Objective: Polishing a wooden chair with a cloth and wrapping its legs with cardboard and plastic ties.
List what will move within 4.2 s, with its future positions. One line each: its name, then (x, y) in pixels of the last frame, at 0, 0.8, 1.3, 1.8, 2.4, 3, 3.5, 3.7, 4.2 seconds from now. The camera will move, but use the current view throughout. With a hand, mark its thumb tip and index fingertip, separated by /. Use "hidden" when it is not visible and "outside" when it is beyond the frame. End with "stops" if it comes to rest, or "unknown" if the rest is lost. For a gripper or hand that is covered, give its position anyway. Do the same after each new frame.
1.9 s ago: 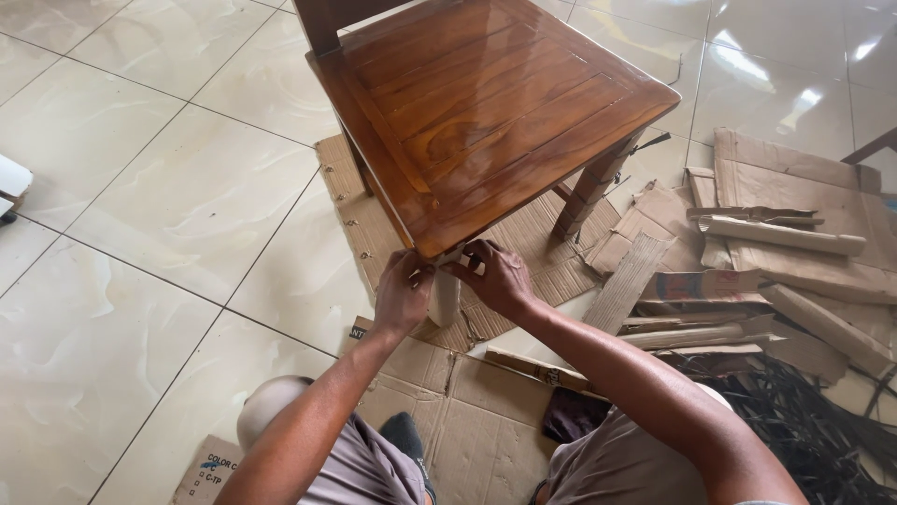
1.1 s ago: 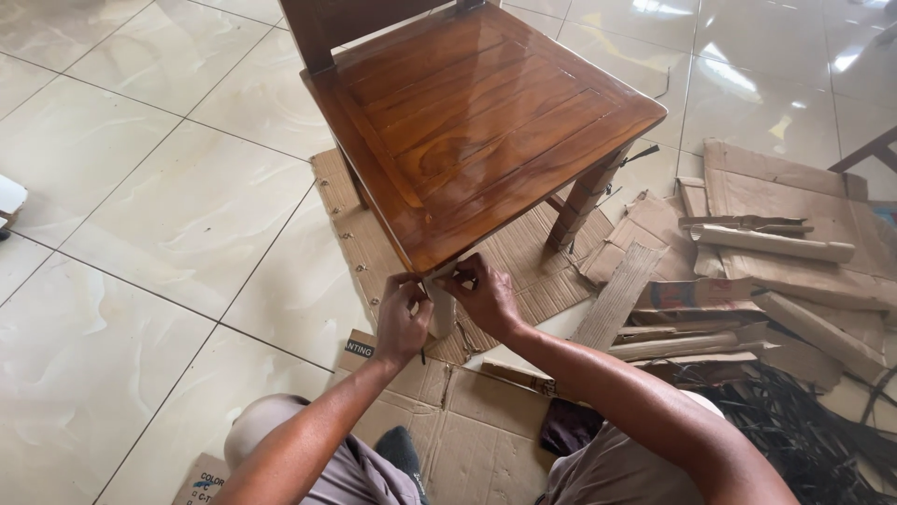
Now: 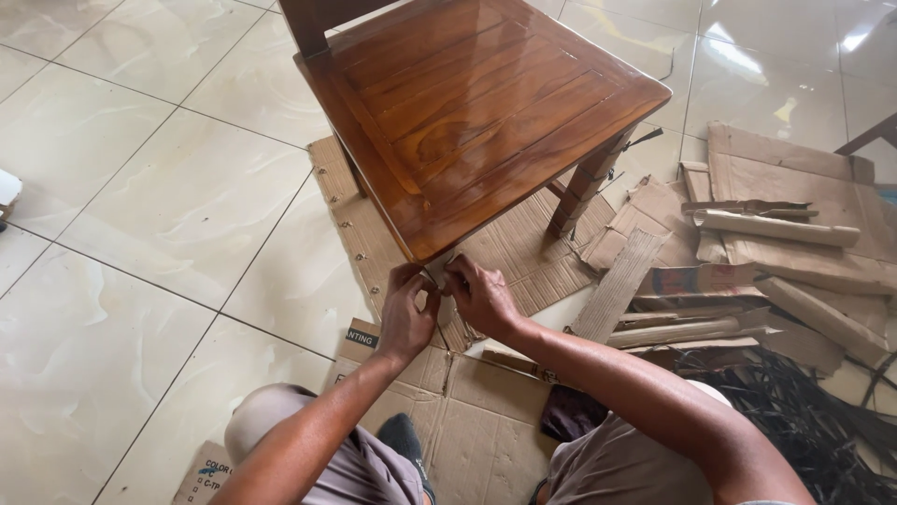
left hand: (442, 291)/(437, 294) (436, 291)/(431, 295) (440, 291)/(439, 294) (442, 300)/(443, 299) (438, 291)/(434, 288) (435, 293)/(432, 289) (426, 291)/(426, 296) (424, 283)/(420, 291) (408, 264)/(430, 280)
right hand: (443, 280)/(444, 275) (440, 322)/(443, 317) (443, 322)/(442, 317) (433, 284)/(435, 277) (433, 288)/(435, 285) stops

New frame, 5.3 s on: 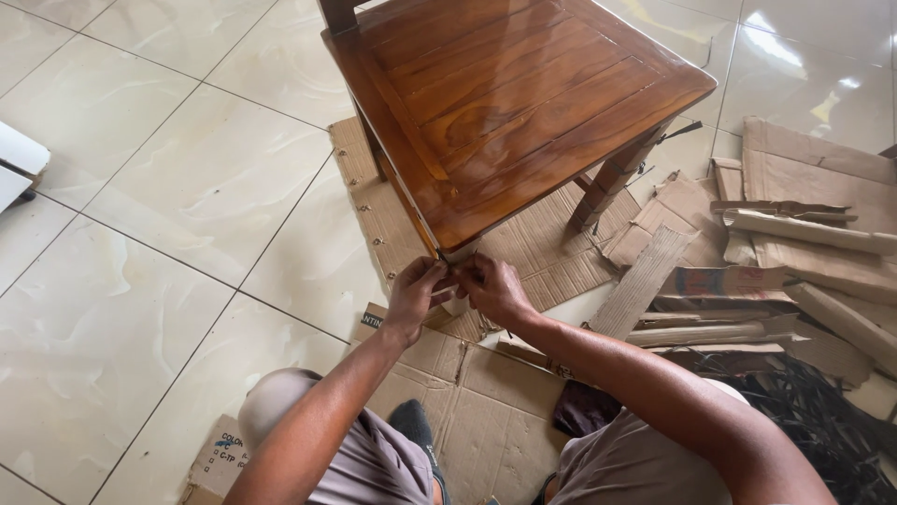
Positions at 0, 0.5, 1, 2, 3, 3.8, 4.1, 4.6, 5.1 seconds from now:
black plastic tie: (446, 264) (451, 263) (453, 274) (458, 260) (458, 267) (458, 269) (459, 269) (458, 273) (459, 277)
left hand: (444, 263)/(447, 271) (447, 281)/(453, 269) (448, 275)/(445, 280) (431, 246)/(433, 251) (429, 263)/(448, 268) (455, 274)/(451, 264) (455, 274)/(449, 265) (457, 277)/(452, 267) (458, 275)/(458, 268)
right hand: (458, 276)/(457, 275) (458, 279)/(456, 277) (468, 285)/(464, 273) (482, 286)/(479, 280) (487, 286)/(470, 275) (471, 285)/(470, 272) (470, 282)/(472, 275) (472, 295)/(465, 290) (466, 284)/(468, 290)

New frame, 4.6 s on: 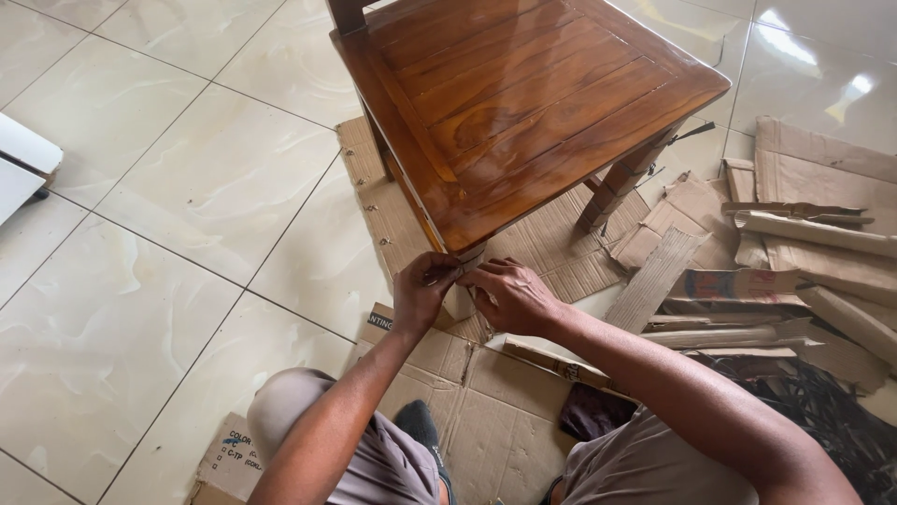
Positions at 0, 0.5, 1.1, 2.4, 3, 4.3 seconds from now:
right hand: (475, 293)/(468, 287) (469, 282)/(471, 287) (463, 289)/(466, 291) (465, 269)/(462, 262) (467, 267)/(466, 264) (461, 286)/(459, 271)

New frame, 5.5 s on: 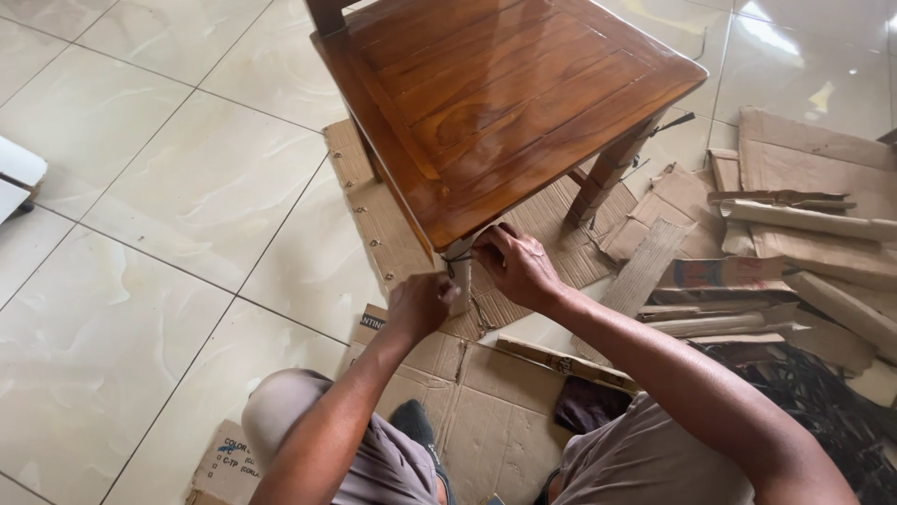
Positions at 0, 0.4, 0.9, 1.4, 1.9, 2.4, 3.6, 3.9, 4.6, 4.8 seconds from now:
black plastic tie: (453, 261) (430, 264) stops
black plastic tie: hidden hidden hidden hidden hidden (714, 380) (533, 263) (505, 240) (469, 259) (473, 261)
left hand: (457, 290)/(451, 298) (518, 305)/(517, 307) (653, 359)/(648, 353) (636, 388)/(634, 375) (639, 387)/(637, 374) (626, 376)/(629, 363) (480, 261)/(481, 262) (392, 263)/(390, 261) (408, 245)/(412, 236) (408, 244)/(416, 233)
right hand: (475, 254)/(479, 245) (541, 271)/(545, 268) (670, 359)/(684, 351) (727, 452)/(725, 438) (723, 422)/(719, 408) (715, 408)/(709, 395) (543, 265)/(546, 263) (511, 248)/(517, 244) (453, 235)/(454, 233) (457, 233)/(455, 232)

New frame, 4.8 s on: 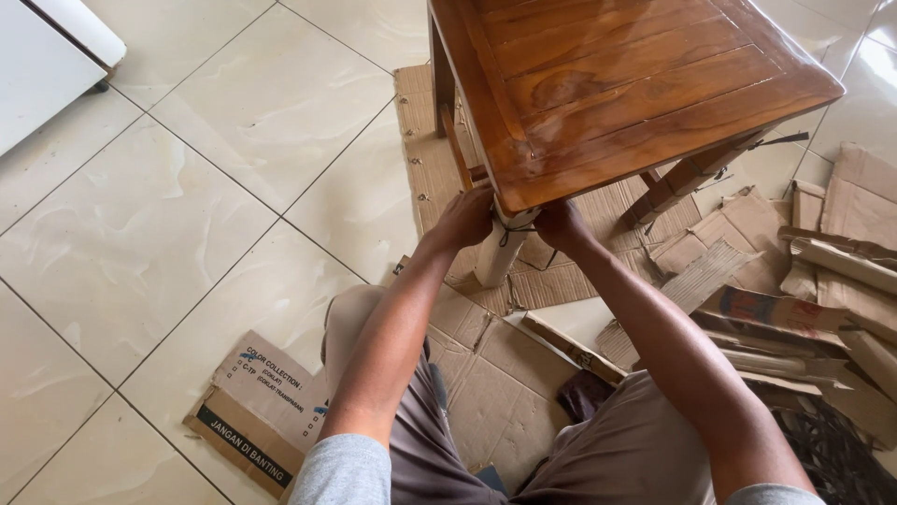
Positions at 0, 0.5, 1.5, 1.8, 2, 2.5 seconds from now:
black plastic tie: (549, 241) (535, 223) (517, 258) (509, 265) (511, 267) (501, 269)
left hand: (489, 209)/(498, 200) (477, 219)/(480, 221) (504, 256)/(501, 256) (505, 256)/(500, 257) (511, 261)/(502, 260) (500, 269)/(495, 265)
right hand: (539, 209)/(535, 208) (536, 217)/(533, 223) (521, 276)/(519, 274) (513, 287)/(508, 283) (503, 295)/(499, 290) (502, 307)/(500, 299)

